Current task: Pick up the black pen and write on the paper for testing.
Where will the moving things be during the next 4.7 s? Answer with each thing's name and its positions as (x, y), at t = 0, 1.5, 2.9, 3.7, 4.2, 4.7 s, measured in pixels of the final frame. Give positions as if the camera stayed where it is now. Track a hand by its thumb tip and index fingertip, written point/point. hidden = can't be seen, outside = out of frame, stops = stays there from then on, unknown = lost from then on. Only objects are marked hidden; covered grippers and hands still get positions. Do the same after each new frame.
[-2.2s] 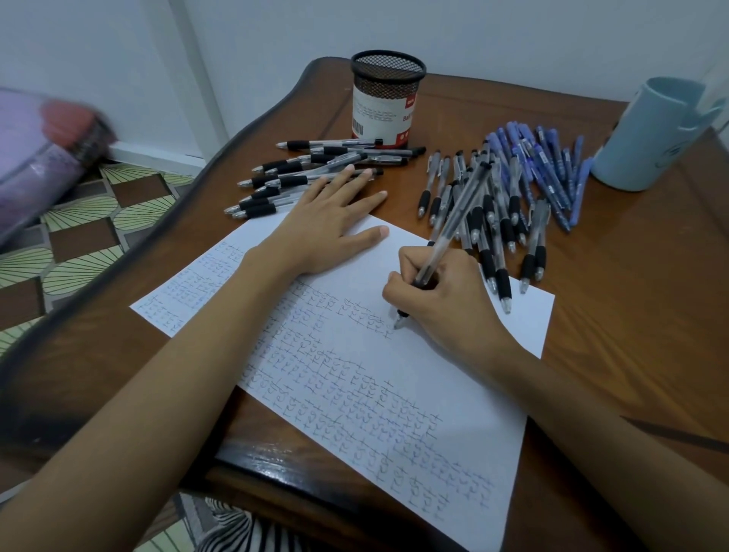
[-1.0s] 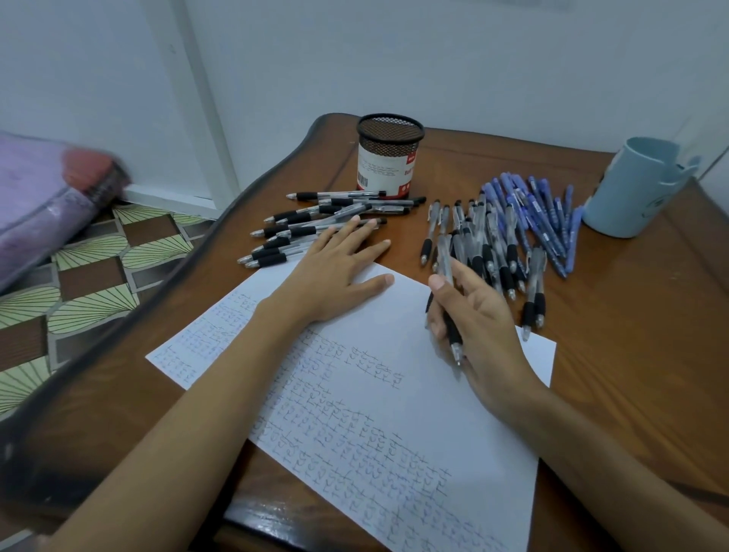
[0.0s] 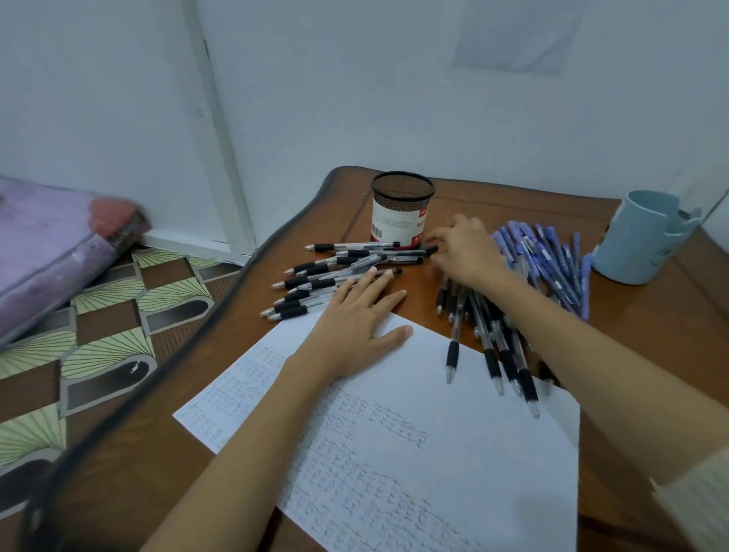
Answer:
clear pen with black grip: (393, 253) (478, 359) (497, 378) (485, 388) (476, 394) (521, 373)
right hand: (432, 251)/(425, 232) (497, 338)/(457, 365) (430, 381)/(473, 422) (437, 356)/(473, 426) (457, 353)/(429, 340) (513, 318)/(482, 346)

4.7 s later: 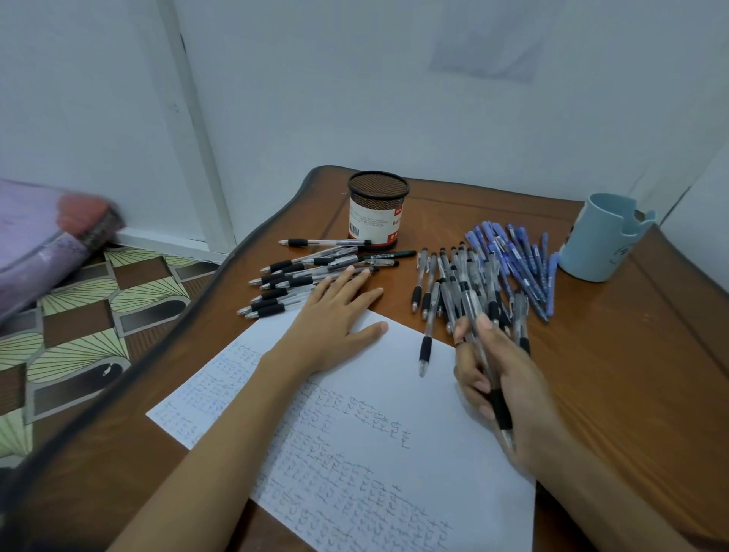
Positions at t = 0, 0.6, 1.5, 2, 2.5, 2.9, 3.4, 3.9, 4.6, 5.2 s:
clear pen with black grip: (357, 265) (357, 265) (534, 366) (488, 402) (471, 378) (481, 370) (453, 366) (450, 363) (455, 358) (472, 349)
right hand: (479, 313)/(451, 340) (430, 232)/(424, 230) (547, 286)/(533, 316) (528, 325)/(530, 376) (471, 312)/(438, 369) (403, 369)/(434, 385) (388, 382)/(422, 426) (394, 382)/(424, 424) (402, 373)/(430, 416) (429, 345)/(422, 336)

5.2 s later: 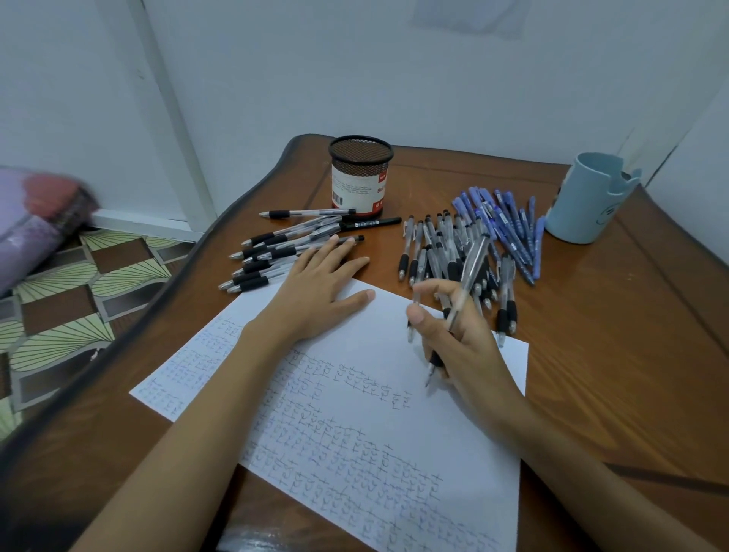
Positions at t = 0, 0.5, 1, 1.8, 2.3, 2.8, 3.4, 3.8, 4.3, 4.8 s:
clear pen with black grip: (458, 310) (452, 318) (471, 316) hidden hidden hidden hidden hidden hidden hidden
clear pen with black grip: hidden hidden hidden hidden (339, 233) (499, 350) (481, 399) (480, 407) (462, 390) (463, 389)
left hand: (372, 285)/(372, 247) (373, 289)/(372, 249) (377, 286)/(372, 247) (358, 260)/(368, 241) (318, 238)/(313, 218) (379, 318)/(389, 300) (359, 333)/(368, 299) stops
right hand: (415, 309)/(408, 301) (449, 289)/(402, 288) (466, 276)/(416, 293) (393, 217)/(390, 207) (369, 215)/(370, 210) (549, 281)/(543, 300) (543, 313)/(475, 367) (415, 396)/(417, 397) (401, 407)/(442, 458) (405, 401)/(444, 455)

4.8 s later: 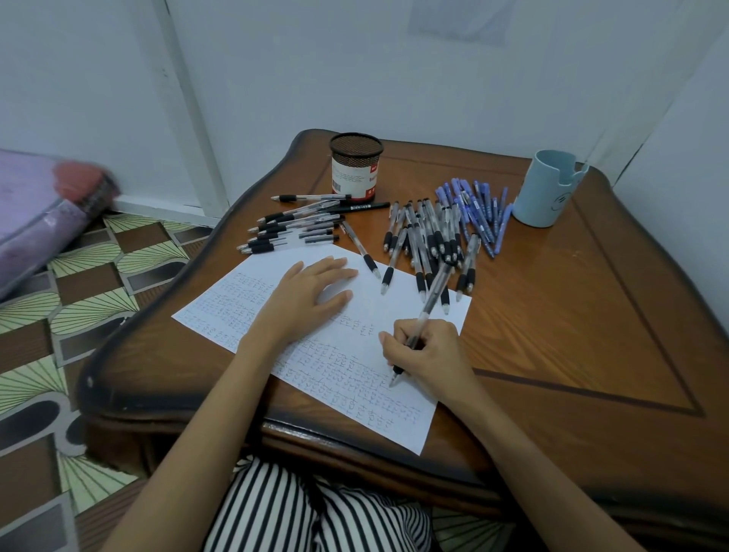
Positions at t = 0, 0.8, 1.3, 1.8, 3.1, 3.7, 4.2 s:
clear pen with black grip: (421, 323) (423, 319) (426, 318) (452, 327) hidden (369, 240) (369, 240)
clear pen with black grip: hidden hidden hidden hidden (301, 241) (432, 206) (433, 300)
left hand: (351, 286)/(358, 264) (350, 286)/(358, 263) (350, 287)/(358, 264) (350, 286)/(358, 264) (324, 276)/(343, 276) stops
right hand: (379, 331)/(402, 362) (385, 326)/(412, 357) (413, 295)/(400, 280) (447, 281)/(419, 303) (320, 236)/(319, 228) (475, 182)/(466, 181) (467, 251)/(469, 271)

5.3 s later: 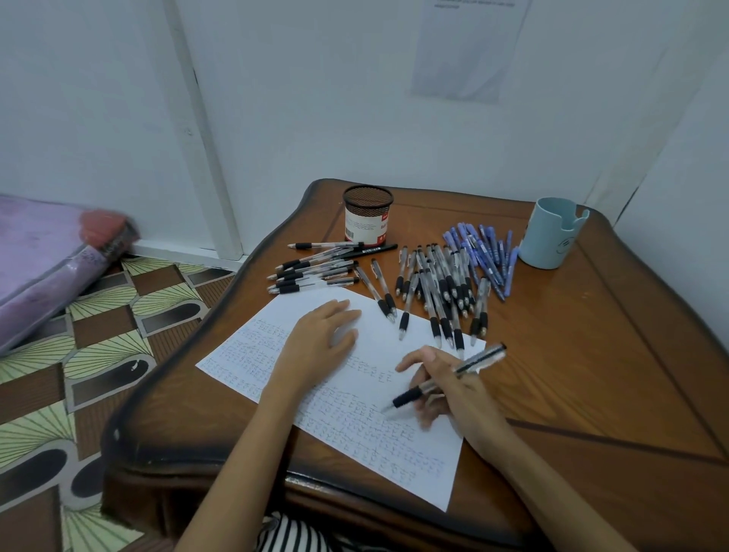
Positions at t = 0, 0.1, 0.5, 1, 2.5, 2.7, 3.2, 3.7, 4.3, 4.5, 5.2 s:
clear pen with black grip: (447, 377) (451, 374) (454, 374) (456, 372) (446, 367) (461, 377) (467, 381) (463, 376) (408, 275) (406, 278) (401, 289)
clear pen with black grip: hidden hidden hidden hidden hidden hidden hidden hidden hidden (317, 281) (377, 289)
left hand: (354, 325)/(360, 303) (354, 325)/(360, 303) (354, 325)/(358, 304) (355, 326)/(359, 304) (355, 325)/(360, 304) (355, 324)/(360, 304) (355, 325)/(360, 304) (354, 325)/(360, 305) (355, 325)/(361, 304) (347, 320)/(352, 301) (326, 339)/(324, 306)
right hand: (422, 353)/(401, 378) (414, 363)/(406, 387) (404, 381)/(438, 409) (414, 378)/(439, 402) (443, 350)/(421, 334) (445, 333)/(414, 335) (454, 332)/(447, 371) (443, 329)/(434, 372) (405, 269)/(412, 247) (354, 271)/(351, 251) (401, 276)/(397, 271)

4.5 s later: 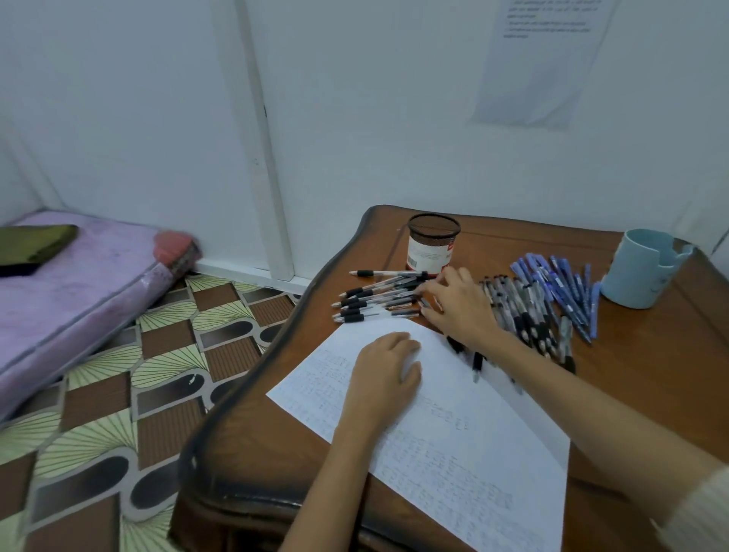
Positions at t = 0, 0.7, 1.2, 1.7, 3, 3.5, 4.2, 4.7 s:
clear pen with black grip: (479, 313) (478, 326) (478, 340) stops
clear pen with black grip: (382, 311) (459, 328) (517, 445) (516, 445) (630, 496) (591, 462) (565, 442) (566, 446)
left hand: (417, 355)/(420, 335) (395, 375)/(390, 338) (382, 384)/(380, 350) stops
right hand: (421, 302)/(417, 281) (486, 315)/(479, 309) (525, 409)/(527, 369) (518, 415)/(535, 385) (609, 400)/(593, 423) (509, 420)/(516, 449) (504, 444)/(545, 492) (507, 448)/(550, 495)

